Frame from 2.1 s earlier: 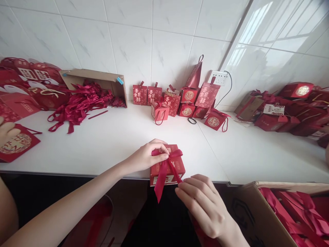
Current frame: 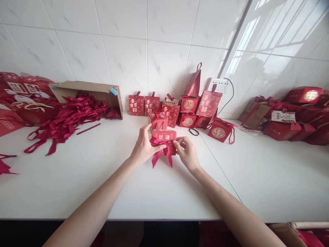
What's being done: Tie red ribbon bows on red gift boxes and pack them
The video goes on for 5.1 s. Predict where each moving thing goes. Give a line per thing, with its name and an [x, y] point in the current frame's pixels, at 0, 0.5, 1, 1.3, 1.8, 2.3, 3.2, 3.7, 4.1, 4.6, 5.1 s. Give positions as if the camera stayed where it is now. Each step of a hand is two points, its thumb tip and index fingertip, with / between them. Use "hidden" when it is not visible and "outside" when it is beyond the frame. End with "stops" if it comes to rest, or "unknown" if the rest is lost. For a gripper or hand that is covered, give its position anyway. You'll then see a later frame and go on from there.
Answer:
left hand: [165, 145]/[152, 125] [157, 133]/[153, 138] [157, 137]/[154, 135] [159, 135]/[156, 139] [158, 136]/[152, 142] [159, 137]/[153, 137] [159, 138]/[153, 146] [158, 139]/[156, 135] [159, 136]/[154, 143] [159, 137]/[153, 144] [155, 135]/[154, 139]
right hand: [174, 140]/[177, 146] [174, 140]/[179, 147] [177, 138]/[181, 145] [178, 137]/[182, 144] [178, 137]/[181, 145] [178, 138]/[181, 145] [177, 138]/[180, 145] [178, 137]/[181, 145] [178, 137]/[181, 145] [178, 137]/[182, 144] [168, 161]/[179, 127]

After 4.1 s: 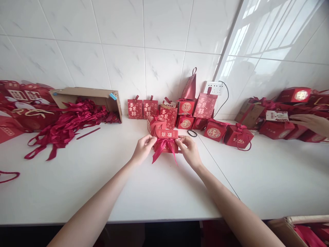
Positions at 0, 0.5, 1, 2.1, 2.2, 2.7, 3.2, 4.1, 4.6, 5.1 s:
left hand: [158, 138]/[153, 145] [157, 139]/[153, 146] [154, 137]/[153, 141] [175, 160]/[167, 166] [176, 163]/[168, 168] [177, 163]/[169, 168] [174, 158]/[168, 163] [173, 160]/[168, 165] [173, 163]/[167, 170] [160, 162]/[164, 165]
right hand: [177, 138]/[180, 146] [177, 138]/[180, 145] [167, 162]/[177, 129] [165, 160]/[187, 130] [165, 162]/[189, 131] [166, 165]/[190, 132] [166, 162]/[192, 131] [166, 163]/[191, 133] [166, 166]/[192, 131] [168, 159]/[193, 129]

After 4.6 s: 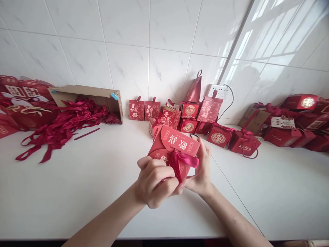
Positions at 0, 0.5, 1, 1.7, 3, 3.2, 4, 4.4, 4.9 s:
left hand: [180, 174]/[173, 182] [167, 175]/[170, 176] [171, 148]/[163, 128] [166, 147]/[160, 132] [172, 166]/[176, 168] [173, 166]/[177, 169] [175, 171]/[179, 172] [177, 170]/[181, 168] [177, 167]/[179, 171]
right hand: [171, 176]/[202, 138] [173, 167]/[202, 136] [173, 166]/[199, 137] [171, 169]/[195, 140] [173, 167]/[200, 138] [172, 168]/[200, 139] [173, 176]/[202, 138] [173, 174]/[201, 138] [173, 176]/[202, 138]

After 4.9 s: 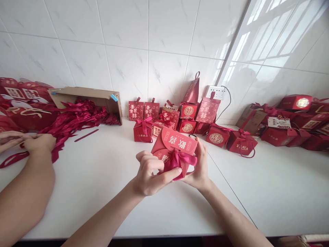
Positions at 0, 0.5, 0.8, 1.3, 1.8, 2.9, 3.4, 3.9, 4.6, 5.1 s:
red gift box with gold characters, rounded flap and ribbon bow: [174, 150] [174, 148] [184, 152] [250, 222] hidden hidden hidden hidden hidden hidden
left hand: [175, 166]/[178, 170] [160, 148]/[161, 147] [148, 139]/[144, 143] [161, 140]/[158, 144] unknown
right hand: [171, 176]/[199, 138] [172, 166]/[192, 135] [199, 149]/[189, 146] [270, 208]/[233, 202] unknown

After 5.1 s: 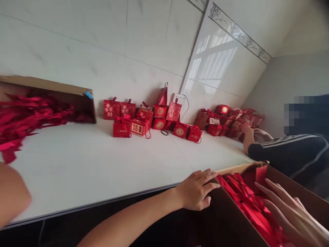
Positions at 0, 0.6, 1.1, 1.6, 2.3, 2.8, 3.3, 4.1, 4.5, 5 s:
small red hexagonal gift box with ribbon and cord handle: [122, 128] [121, 128] [121, 130] [127, 129] [138, 133] [149, 141] [144, 139] [141, 140] [140, 139] [137, 137]
left hand: [211, 200]/[219, 186] [121, 137]/[120, 131] [126, 139]/[109, 130] [132, 136]/[119, 124] [140, 143]/[128, 126] [146, 155]/[140, 129] [146, 149]/[138, 131] [140, 148]/[138, 127] [141, 147]/[141, 130] [138, 142]/[136, 128]
right hand: [258, 201]/[245, 184] [138, 135]/[135, 133] [118, 132]/[120, 118] [133, 128]/[135, 121] [143, 141]/[147, 130] [154, 134]/[154, 128] unknown

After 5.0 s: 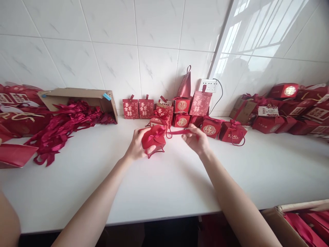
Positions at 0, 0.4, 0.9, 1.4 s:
small red hexagonal gift box with ribbon and cord handle: [154, 140] [158, 153] stops
left hand: [155, 146]/[152, 129] [155, 143]/[160, 136] [150, 134]/[149, 135] [137, 104]/[134, 112]
right hand: [188, 129]/[191, 130] [195, 121]/[187, 131] [170, 136]/[171, 137] [175, 119]/[175, 125]

